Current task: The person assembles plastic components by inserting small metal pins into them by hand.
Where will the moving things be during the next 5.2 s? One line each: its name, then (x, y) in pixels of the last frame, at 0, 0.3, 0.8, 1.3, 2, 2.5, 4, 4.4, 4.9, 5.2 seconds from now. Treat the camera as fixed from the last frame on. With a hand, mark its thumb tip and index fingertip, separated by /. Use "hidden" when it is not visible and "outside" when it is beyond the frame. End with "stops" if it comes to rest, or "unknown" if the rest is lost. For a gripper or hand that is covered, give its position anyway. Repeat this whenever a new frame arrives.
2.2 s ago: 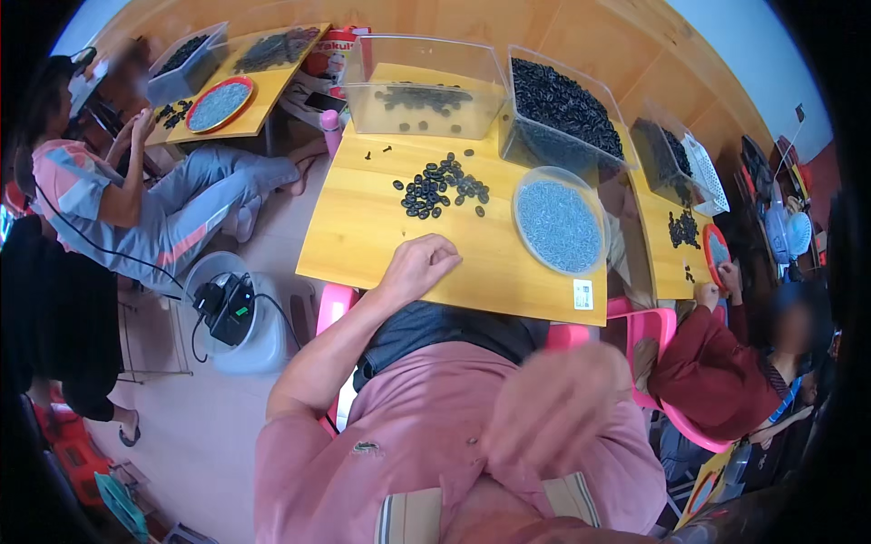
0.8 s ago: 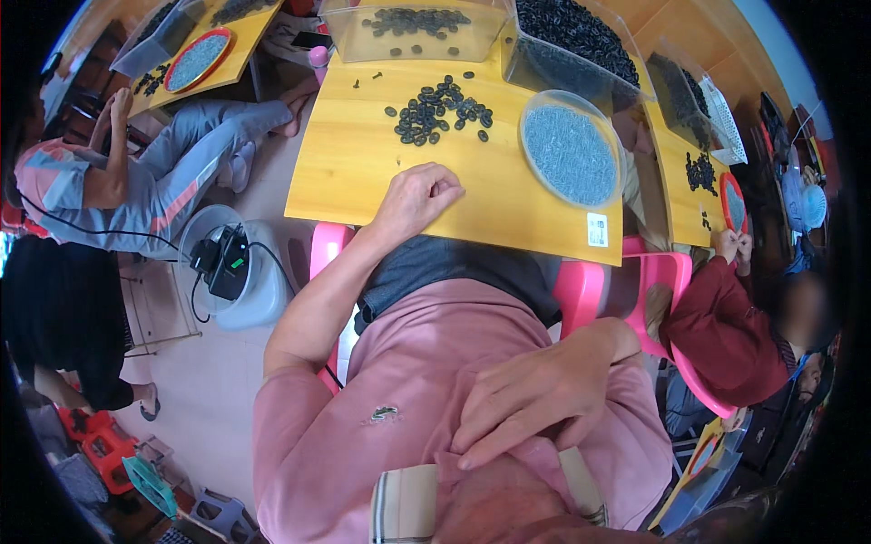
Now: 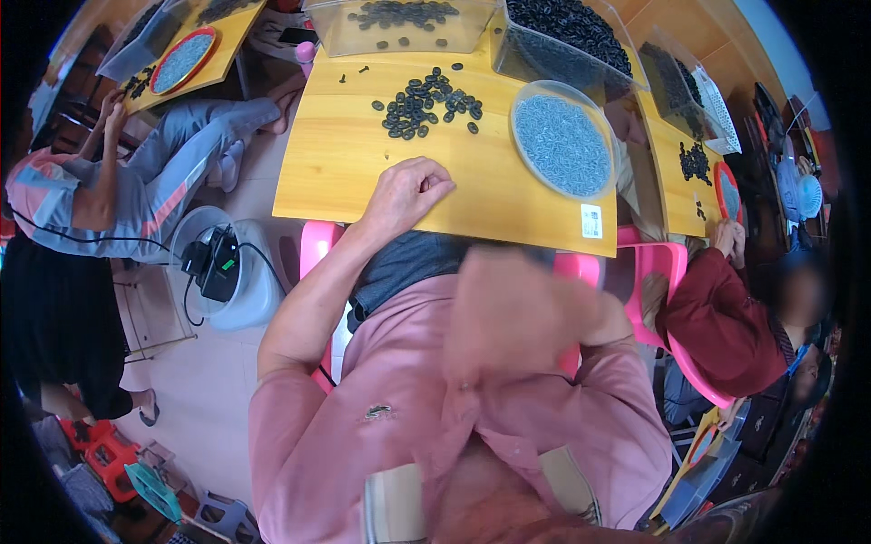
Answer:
small black plastic insert: hidden hidden (446, 107) (439, 176) (426, 165) (425, 165) (428, 165) stops
small metal pin: hidden hidden hidden hidden hidden hidden (528, 123) (441, 164) stops
left hand: (450, 188)/(444, 181) (451, 188)/(446, 183) (445, 180)/(441, 176) (432, 174)/(434, 165) (424, 169)/(427, 158) (425, 170)/(427, 159) (427, 169)/(429, 157) stops
right hand: (472, 350)/(458, 342) (454, 91)/(451, 83) (456, 108)/(452, 104) (449, 176)/(445, 172) (577, 135)/(577, 127) (580, 126)/(580, 124) (539, 124)/(531, 118) (451, 164)/(447, 162) stops

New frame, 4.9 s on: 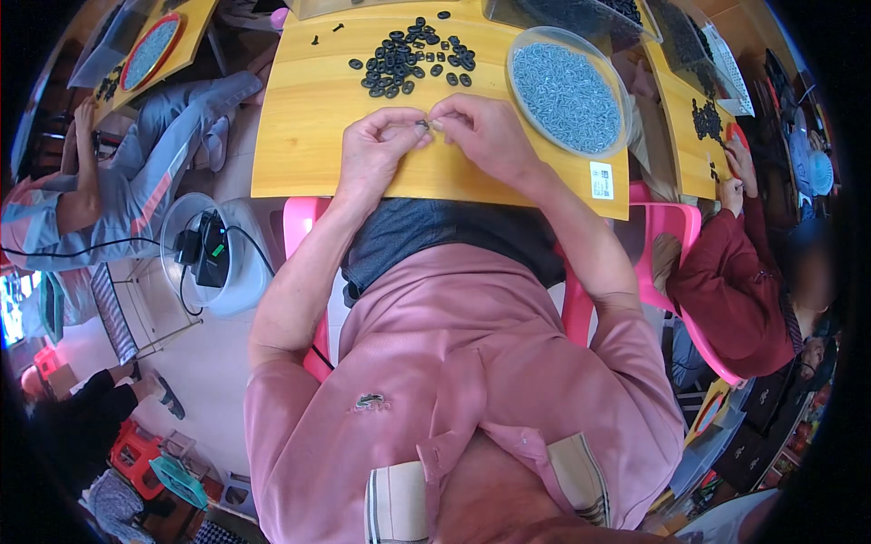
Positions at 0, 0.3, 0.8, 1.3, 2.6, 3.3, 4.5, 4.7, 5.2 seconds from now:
small black plastic insert: (422, 124) (423, 124) (423, 126) (394, 107) (408, 115) (412, 116) (416, 118) (417, 118) hidden
black oval plastic shell: (407, 87) (407, 87) (407, 87) (408, 86) (425, 108) (423, 112) (421, 117) (422, 118) (425, 128)
left hand: (420, 130)/(420, 116) (421, 131)/(421, 117) (421, 130)/(421, 119) (394, 112)/(390, 100) (403, 118)/(403, 107) (409, 119)/(409, 110) (411, 121)/(411, 111) (415, 124)/(414, 110) (432, 140)/(423, 117)
right hand: (441, 120)/(436, 119) (440, 120)/(438, 120) (434, 122)/(437, 122) (414, 91)/(423, 76) (434, 107)/(430, 109) (433, 112)/(431, 112) (430, 116)/(430, 120) (432, 116)/(433, 124) (431, 121)/(440, 130)

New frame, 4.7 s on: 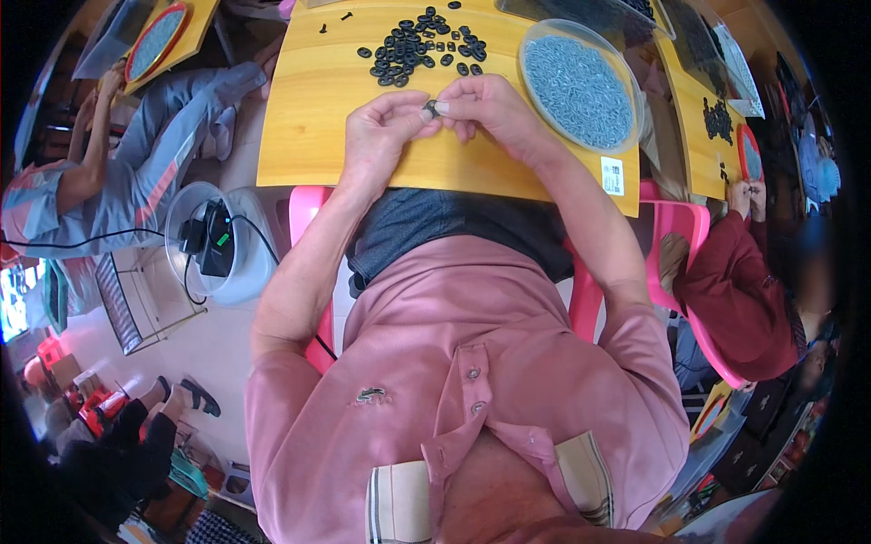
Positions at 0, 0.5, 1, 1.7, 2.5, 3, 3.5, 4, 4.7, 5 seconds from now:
black oval plastic shell: (433, 107) (436, 118) (432, 129) outside hidden hidden hidden hidden hidden hidden
black oval plastic shell: (446, 60) (446, 60) (446, 60) (446, 60) (451, 64) (436, 112) (436, 113) (422, 108) (411, 105) (432, 114)
small metal pin: hidden hidden hidden hidden hidden hidden hidden hidden (585, 56) (521, 57)
left hand: (425, 113)/(424, 100) (442, 130)/(433, 106) (448, 141)/(426, 129) (450, 129)/(441, 115) (443, 126)/(441, 116) (423, 120)/(426, 104) (430, 118)/(431, 100) (420, 117)/(420, 102) (409, 111)/(407, 97) (431, 121)/(425, 105)
right hand: (442, 106)/(444, 113) (441, 111)/(450, 120) (440, 125)/(450, 131) outside (465, 65)/(464, 63) (442, 121)/(440, 120) (445, 119)/(433, 101) (597, 72)/(597, 66) (595, 54)/(592, 49) (526, 61)/(520, 57)

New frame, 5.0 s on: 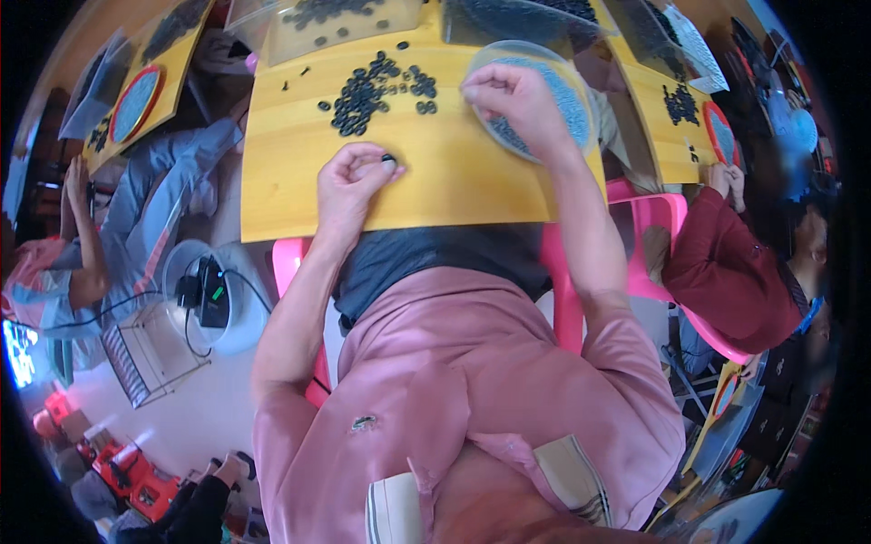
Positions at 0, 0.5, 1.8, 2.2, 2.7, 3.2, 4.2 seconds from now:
small metal pin: (463, 90) (400, 147) (452, 90) (452, 89) (447, 102) (416, 126) (415, 131)
left hand: (389, 165)/(382, 151) (384, 166)/(381, 152) (395, 87)/(393, 78) (396, 90)/(395, 82) (422, 102)/(425, 92) (406, 135)/(408, 123) (398, 138)/(400, 129)
right hand: (468, 93)/(463, 89) (406, 147)/(404, 147) (457, 91)/(455, 92) (456, 92)/(455, 91) (451, 104)/(449, 104) (425, 122)/(417, 124) (421, 128)/(418, 128)

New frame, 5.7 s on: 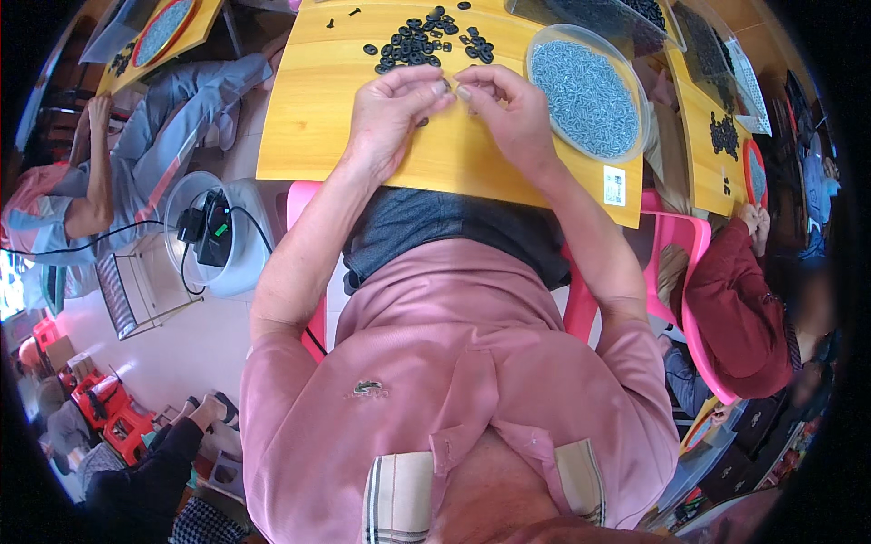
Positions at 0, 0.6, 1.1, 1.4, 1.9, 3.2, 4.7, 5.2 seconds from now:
black oval plastic shell: (422, 122) (430, 115) (457, 93) (459, 95) (464, 92) (456, 100) (463, 119) (470, 107)
small black plastic insert: (445, 86) (420, 79) (435, 92) (438, 92) (444, 97) (450, 103) hidden hidden
left hand: (434, 82)/(436, 70) (414, 81)/(414, 68) (431, 95)/(432, 83) (433, 95)/(435, 83) (441, 100)/(442, 89) (443, 103)/(443, 94) (466, 134)/(457, 114) (468, 121)/(460, 96)
right hand: (464, 92)/(461, 86) (434, 120)/(438, 110) (465, 100)/(463, 88) (463, 102)/(459, 91) (472, 92)/(462, 83) (465, 98)/(457, 92) (471, 115)/(467, 101) (474, 105)/(474, 94)

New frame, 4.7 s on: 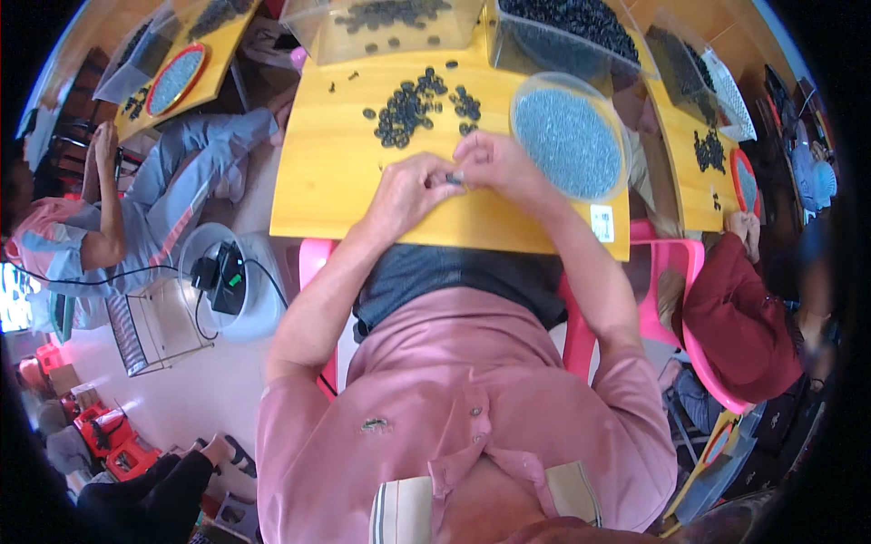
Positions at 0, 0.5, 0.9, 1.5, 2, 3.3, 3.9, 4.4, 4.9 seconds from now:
black oval plastic shell: (455, 178) (460, 167) outside hidden hidden hidden hidden hidden hidden
left hand: (458, 191)/(450, 173) (460, 179)/(451, 156) (452, 173)/(442, 159) outside (532, 511)/(506, 530) (611, 501)/(633, 530) outside outside unknown
right hand: (462, 173)/(458, 159) (464, 164)/(464, 153) outside (587, 504)/(589, 492) outside outside (720, 513)/(692, 526) (645, 523)/(645, 516) (517, 229)/(527, 216)

